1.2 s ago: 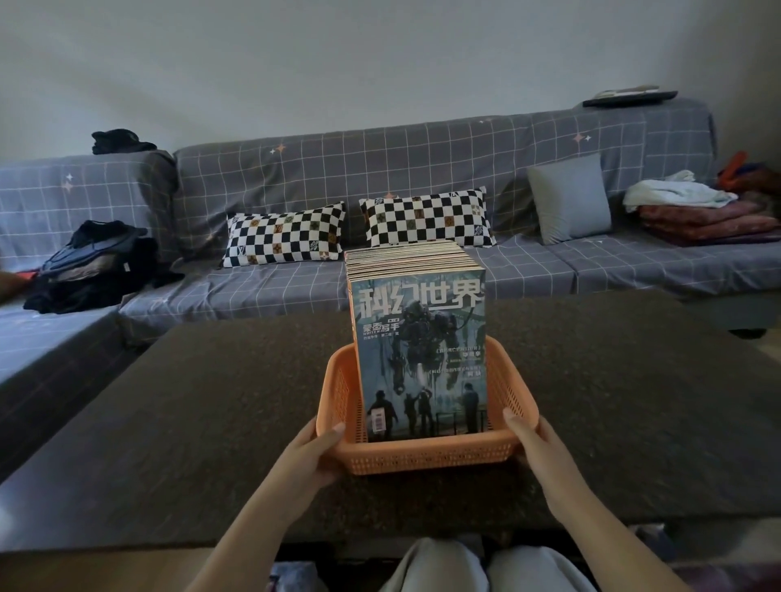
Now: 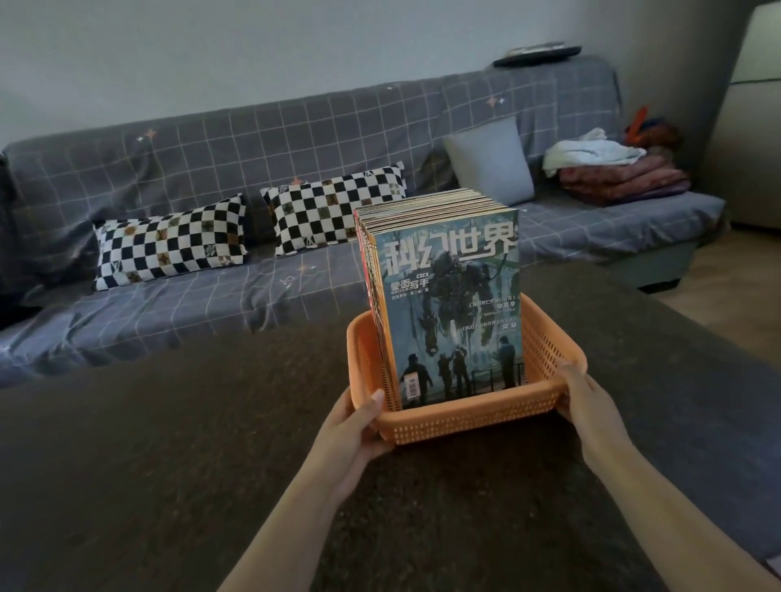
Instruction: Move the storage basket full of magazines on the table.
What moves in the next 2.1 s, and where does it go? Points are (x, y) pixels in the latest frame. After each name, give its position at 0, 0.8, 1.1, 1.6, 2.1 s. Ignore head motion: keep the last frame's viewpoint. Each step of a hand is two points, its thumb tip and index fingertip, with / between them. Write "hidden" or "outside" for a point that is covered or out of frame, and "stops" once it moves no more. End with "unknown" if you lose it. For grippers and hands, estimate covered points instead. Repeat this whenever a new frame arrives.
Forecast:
orange plastic basket of magazines: (456, 332) (544, 272) (559, 262) (577, 254) (574, 254)
left hand: (384, 398)/(371, 380) (509, 304)/(488, 295) (533, 294)/(508, 288) (551, 283)/(522, 282) (550, 284)/(518, 283)
right hand: (558, 360)/(558, 367) (644, 276)/(630, 304) (657, 263)/(638, 288) (679, 255)/(655, 282) (675, 258)/(652, 281)

